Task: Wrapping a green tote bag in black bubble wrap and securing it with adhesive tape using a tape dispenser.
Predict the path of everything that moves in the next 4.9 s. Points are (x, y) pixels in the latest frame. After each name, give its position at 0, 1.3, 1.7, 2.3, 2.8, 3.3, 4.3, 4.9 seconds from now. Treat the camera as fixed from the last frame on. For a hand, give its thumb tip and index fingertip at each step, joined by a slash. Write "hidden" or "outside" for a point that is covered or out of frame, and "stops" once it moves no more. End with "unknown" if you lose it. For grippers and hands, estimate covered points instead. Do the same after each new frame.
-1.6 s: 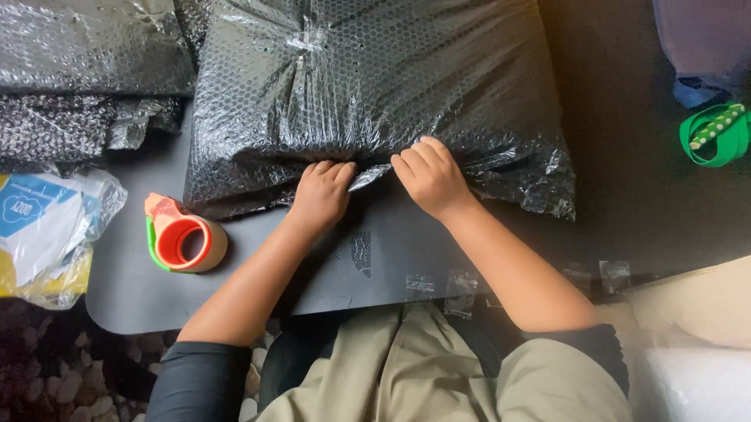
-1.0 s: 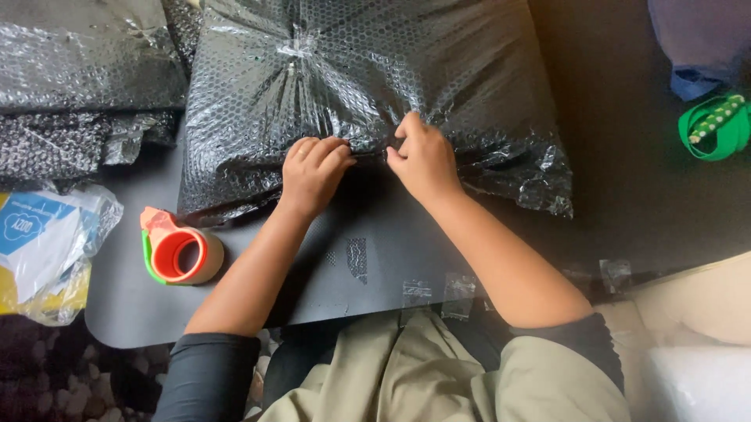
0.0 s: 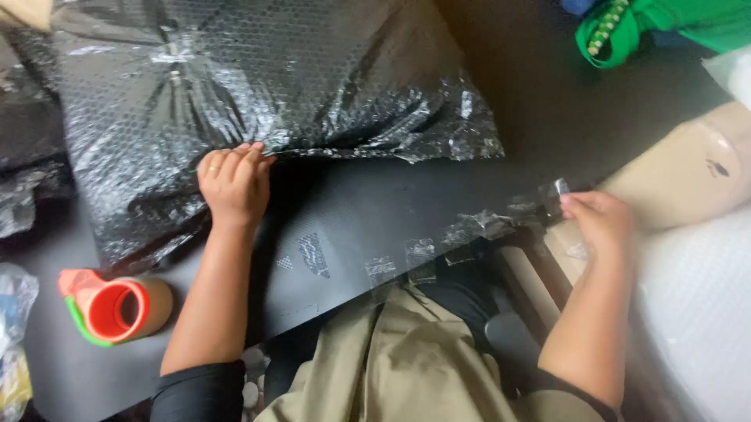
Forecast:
black bubble-wrapped package: (264, 100) (261, 96) (271, 80) (328, 54) (318, 46) (322, 44) (314, 31) (312, 56)
clear tape strip: (555, 193) (272, 136) hidden hidden hidden hidden hidden hidden
left hand: (267, 157)/(262, 149) (267, 149)/(259, 149) (118, 156)/(97, 158) (213, 197)/(190, 176) (256, 253)/(255, 242) (287, 218)/(278, 178) (244, 184)/(234, 191) (238, 188)/(231, 192)
right hand: (567, 200)/(566, 203) (279, 149)/(271, 144) (292, 149)/(287, 141) (379, 110)/(364, 79) (278, 186)/(283, 189) (294, 203)/(306, 208) (260, 174)/(259, 159) (571, 178)/(570, 177)

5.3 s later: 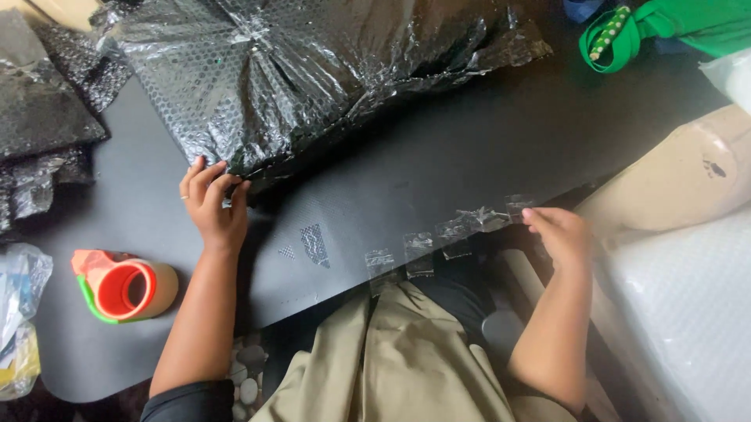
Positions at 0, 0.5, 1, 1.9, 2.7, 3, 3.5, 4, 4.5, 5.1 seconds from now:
black bubble-wrapped package: (317, 64) (324, 50) (318, 45) (318, 31) (293, 42) (318, 68) (312, 61) (317, 47) (320, 40) (308, 42)
clear tape strip: (518, 207) (294, 202) (261, 163) hidden hidden hidden hidden hidden hidden hidden
left hand: (247, 178)/(237, 182) (249, 178)/(240, 180) (250, 176)/(240, 178) (251, 177)/(227, 157) (176, 174)/(136, 164) (248, 183)/(215, 163) (427, 178)/(438, 166) (431, 181)/(432, 178) (449, 141)/(446, 138) (445, 146)/(445, 137)
right hand: (525, 212)/(533, 215) (315, 208)/(319, 198) (266, 170)/(284, 161) (339, 132)/(333, 104) (471, 125)/(483, 126) (483, 178)/(498, 172) (491, 222)/(514, 177) (474, 162)/(462, 143) (448, 155)/(454, 139) (448, 128)/(461, 121)

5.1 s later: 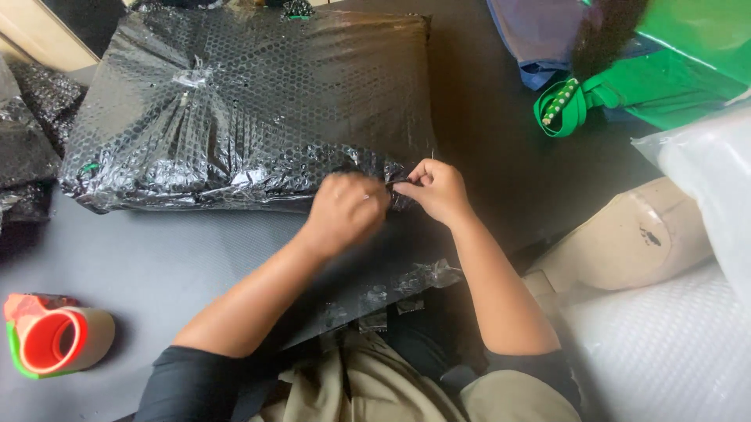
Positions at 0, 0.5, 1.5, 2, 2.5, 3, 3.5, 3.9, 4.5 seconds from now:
clear tape strip: (442, 274) (442, 274) (419, 278) (399, 279) (391, 185) (393, 181) hidden hidden hidden
left hand: (388, 211)/(388, 203) (372, 215)/(383, 191) (366, 218)/(379, 196) (364, 215)/(380, 193) (364, 215)/(380, 193) (364, 216)/(383, 195) (368, 234)/(381, 218) (330, 243)/(337, 225) (205, 302)/(207, 290)
right hand: (399, 190)/(412, 183) (438, 199)/(442, 197) (438, 297)/(436, 292) (409, 275)/(424, 267) (395, 185)/(401, 170) (394, 204)/(396, 175) (391, 209)/(391, 180) (423, 212)/(419, 174) (435, 204)/(437, 176)

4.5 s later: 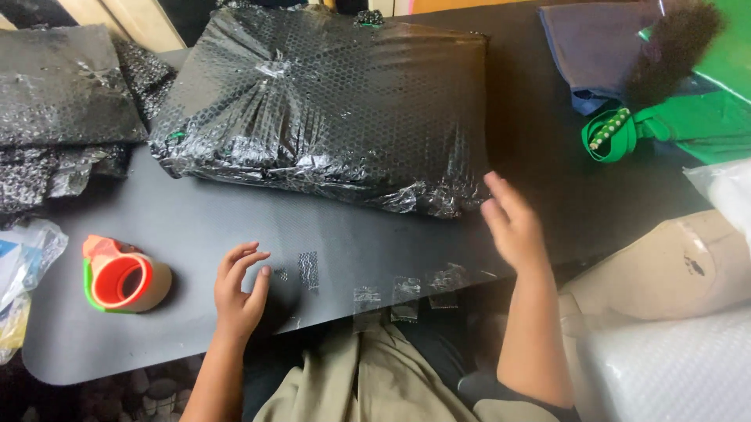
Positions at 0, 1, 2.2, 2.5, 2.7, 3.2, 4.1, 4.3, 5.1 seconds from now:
black bubble-wrapped package: (331, 111) (265, 155) (315, 130) (309, 130) (311, 127) (306, 120) (304, 124) (307, 128) (311, 122)
green tote bag: hidden (372, 76) (358, 239) (345, 247) (342, 245) (307, 158) (301, 166) stops
left hand: (263, 265)/(267, 255) (256, 308)/(196, 263) (214, 236)/(236, 195) (270, 247)/(286, 202) (296, 216)/(306, 204) (230, 142)/(232, 138) (308, 211)/(328, 196) (314, 221)/(333, 208) (331, 239)/(333, 208)
right hand: (485, 204)/(489, 179) (421, 172)/(424, 172) (439, 272)/(436, 240) (403, 272)/(381, 238) (399, 253)/(381, 233) (355, 142)/(364, 131) (460, 133)/(460, 135) (497, 120)/(501, 119) (396, 211)/(386, 194)

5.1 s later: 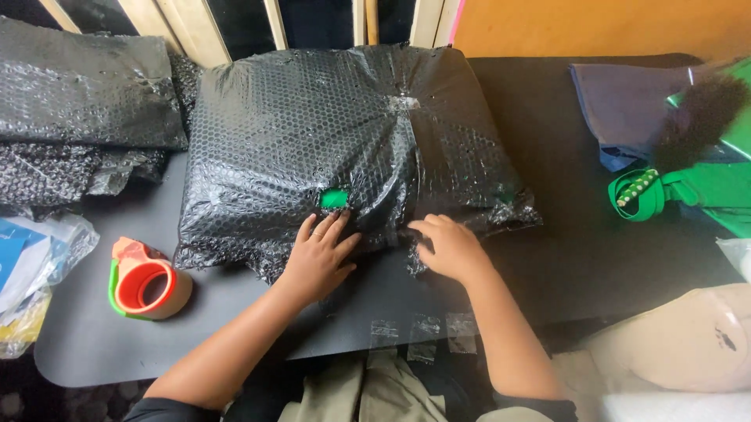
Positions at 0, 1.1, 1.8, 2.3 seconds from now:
left hand: (352, 268)/(357, 238) (361, 234)/(357, 225) (362, 245)/(357, 238) (364, 248)/(363, 236)
right hand: (421, 249)/(412, 231) (397, 235)/(393, 223) (402, 222)/(401, 216) (401, 214)/(406, 223)

